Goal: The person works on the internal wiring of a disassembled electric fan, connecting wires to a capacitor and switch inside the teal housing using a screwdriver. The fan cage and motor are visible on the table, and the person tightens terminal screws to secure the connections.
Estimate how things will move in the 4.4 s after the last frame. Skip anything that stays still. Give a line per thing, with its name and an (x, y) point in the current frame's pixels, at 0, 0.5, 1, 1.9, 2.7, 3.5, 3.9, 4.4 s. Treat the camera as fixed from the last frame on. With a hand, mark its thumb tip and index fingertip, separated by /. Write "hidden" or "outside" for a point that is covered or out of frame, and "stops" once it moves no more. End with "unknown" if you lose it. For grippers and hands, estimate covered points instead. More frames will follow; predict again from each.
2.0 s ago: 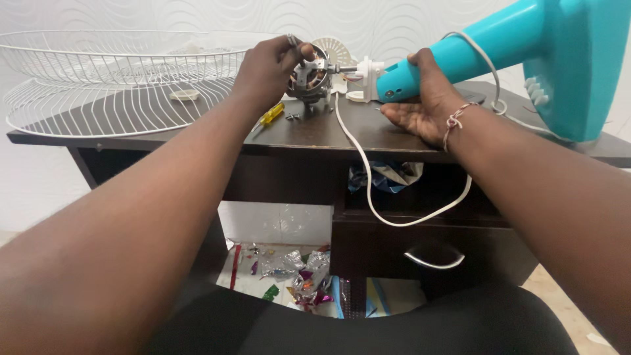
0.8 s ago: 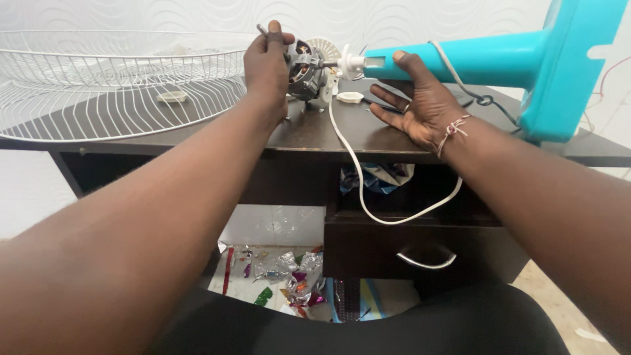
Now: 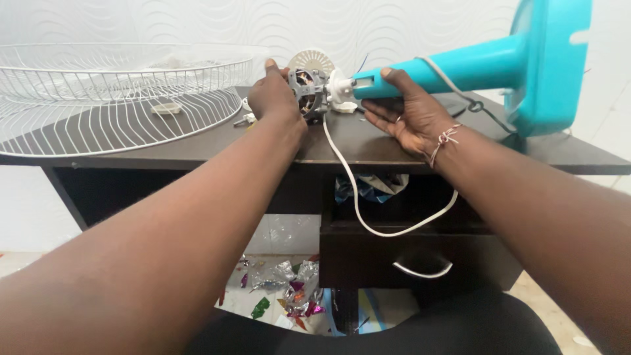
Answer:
teal fan base and stand: (523, 67) (523, 71) (524, 75) (534, 81) (509, 85) (505, 89) (505, 86) (529, 73)
metal fan motor: (309, 93) (308, 95) (313, 95) (338, 83) (331, 82) stops
left hand: (269, 62)/(290, 73) (282, 66)/(291, 71) (292, 79)/(292, 94) (305, 79)/(317, 84) (301, 75)/(310, 75) (306, 77)/(307, 82) (318, 93)/(312, 89) (321, 102)/(319, 100)
right hand: (382, 74)/(384, 81) (386, 79)/(384, 81) (387, 80)/(389, 80) (395, 73)/(398, 73) (376, 69)/(380, 78) (371, 78)/(368, 89) (351, 103)/(342, 105) (412, 54)/(400, 32)

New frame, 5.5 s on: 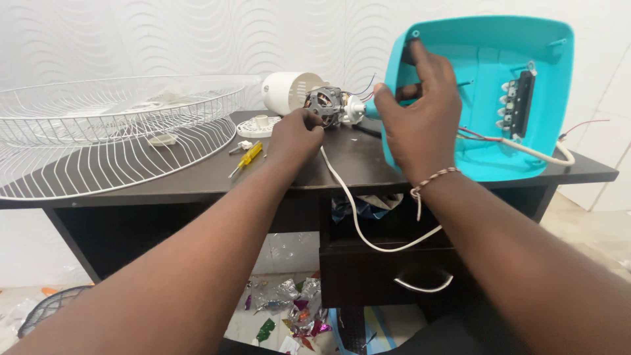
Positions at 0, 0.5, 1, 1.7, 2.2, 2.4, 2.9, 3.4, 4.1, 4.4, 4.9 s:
teal fan base and stand: (483, 99) (476, 111) (469, 110) (459, 115) (489, 116) (510, 125) (481, 117) (481, 117) (481, 117) (481, 117) (444, 121)
metal fan motor: (324, 106) (327, 106) (340, 105) (319, 114) stops
white capacitor with sleeved wires: hidden hidden hidden hidden (418, 284) (445, 282) (432, 292) (439, 292) (464, 274) (467, 266) (476, 251)
left hand: (317, 129)/(316, 122) (319, 129)/(319, 123) (344, 98)/(345, 103) (389, 129)/(373, 112) (391, 116)/(407, 95) (401, 109)/(399, 97) (447, 152)/(418, 151) (448, 161)/(436, 178) (406, 107)/(416, 132) (416, 117)/(407, 140) (389, 124)/(346, 109)
right hand: (377, 89)/(414, 37) (370, 89)/(416, 44) (499, 124)/(504, 109) (455, 122)/(455, 115) (411, 117)/(417, 108) (412, 106)/(420, 104) (396, 103)/(405, 102) (389, 104)/(400, 102) (467, 196)/(467, 176) (479, 182)/(482, 160) (456, 161)/(449, 143)

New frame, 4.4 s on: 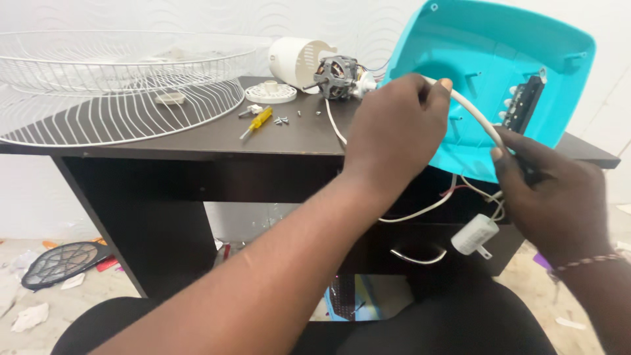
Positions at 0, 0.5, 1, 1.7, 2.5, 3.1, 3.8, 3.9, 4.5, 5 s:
teal fan base and stand: (488, 89) (468, 90) (459, 94) (464, 89) (465, 86) (467, 81) (471, 86) (477, 77) (473, 62) (457, 60)
white capacitor with sleeved wires: (474, 235) (484, 221) (452, 152) (427, 136) (424, 137) (449, 132) (451, 99) (459, 95) (466, 74) (460, 74)
left hand: (449, 79)/(432, 104) (414, 87)/(364, 70) (415, 110)/(372, 79) (430, 149)/(372, 43) (415, 121)/(371, 69) (403, 109)/(372, 77) (393, 100)/(375, 75) (403, 94)/(384, 63) (437, 90)/(404, 69) (415, 91)/(396, 103)
right hand: (496, 155)/(501, 133) (478, 131)/(472, 112) (464, 67)/(466, 62) (447, 109)/(491, 63) (415, 134)/(485, 76) (434, 131)/(497, 70) (441, 100)/(495, 42) (449, 97)/(503, 39) (456, 76)/(506, 24) (451, 76)/(511, 25)

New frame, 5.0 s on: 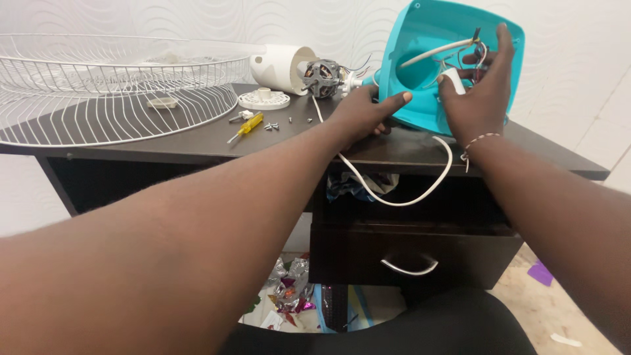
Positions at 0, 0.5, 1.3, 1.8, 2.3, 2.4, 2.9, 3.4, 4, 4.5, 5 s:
teal fan base and stand: (449, 67) (446, 68) (447, 69) (445, 66) (432, 65) (432, 62) (430, 59) (425, 66) (440, 59) stops
white capacitor with sleeved wires: (453, 81) (450, 93) (447, 86) (449, 88) (451, 85) (452, 85) (450, 86) (431, 99) (445, 93) stops
left hand: (409, 97)/(392, 110) (408, 97)/(392, 112) (405, 94)/(393, 110) (402, 95)/(393, 110) (397, 94)/(392, 109) (397, 97)/(390, 108) (398, 93)/(392, 106) (373, 66)/(361, 62) (281, 118)/(283, 113) (278, 118)/(275, 117) (301, 99)/(303, 97)
right hand: (444, 83)/(500, 32) (449, 78)/(493, 45) (439, 71)/(464, 72) (435, 93)/(454, 77) (428, 95)/(455, 78) (430, 93)/(461, 78) (425, 83)/(457, 74) (414, 98)/(435, 89) (425, 96)/(441, 90) stops

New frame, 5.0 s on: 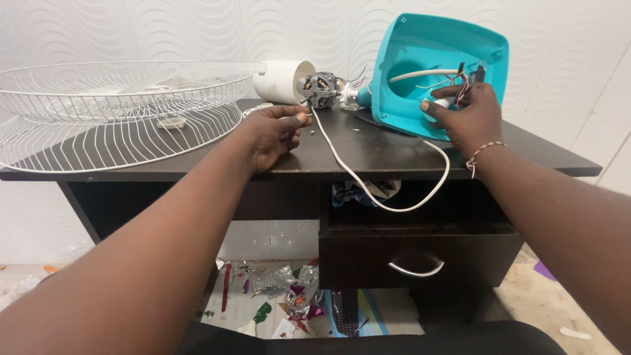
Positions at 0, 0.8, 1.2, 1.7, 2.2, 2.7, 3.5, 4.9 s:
white capacitor with sleeved wires: (441, 105) (438, 106) (437, 104) (442, 102) (440, 100) (453, 97) (462, 89) (467, 85)
small metal screw: (309, 115) (273, 139) hidden hidden hidden hidden hidden hidden
left hand: (305, 115)/(307, 113) (266, 140)/(271, 135) (294, 129)/(288, 124) (429, 92)/(428, 92) (430, 108)/(428, 108) (431, 103)/(423, 98) (430, 115)/(425, 109) (422, 119)/(424, 103)
right hand: (422, 106)/(435, 100) (421, 106)/(435, 100) (422, 105)/(435, 97) (430, 104)/(445, 91) (428, 109)/(454, 82) (443, 103)/(462, 85) (441, 79)/(456, 76) (451, 93)/(463, 81)

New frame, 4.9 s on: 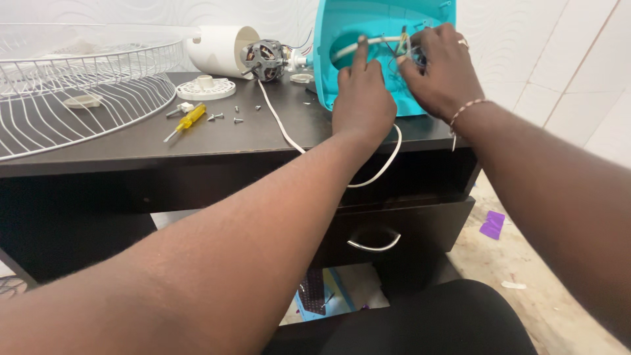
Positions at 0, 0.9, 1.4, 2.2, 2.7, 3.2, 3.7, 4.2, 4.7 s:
white capacitor with sleeved wires: (418, 54) (439, 31) (406, 50) (393, 63) (395, 67) (397, 80) (398, 82) (387, 85) (382, 90)
left hand: (375, 92)/(377, 74) (382, 101)/(379, 86) (381, 104)/(381, 87) (383, 81)/(375, 80) (380, 81)/(374, 79) (378, 79)/(374, 78) (375, 80)/(370, 80) (374, 80)/(368, 80) (379, 82)/(373, 83)
right hand: (403, 63)/(414, 50) (429, 46)/(435, 16) (410, 65)/(414, 19) (392, 79)/(397, 53) (405, 81)/(399, 62) (394, 97)/(407, 63) (394, 96)/(405, 63) (379, 99)/(390, 75) (379, 90)/(387, 71)

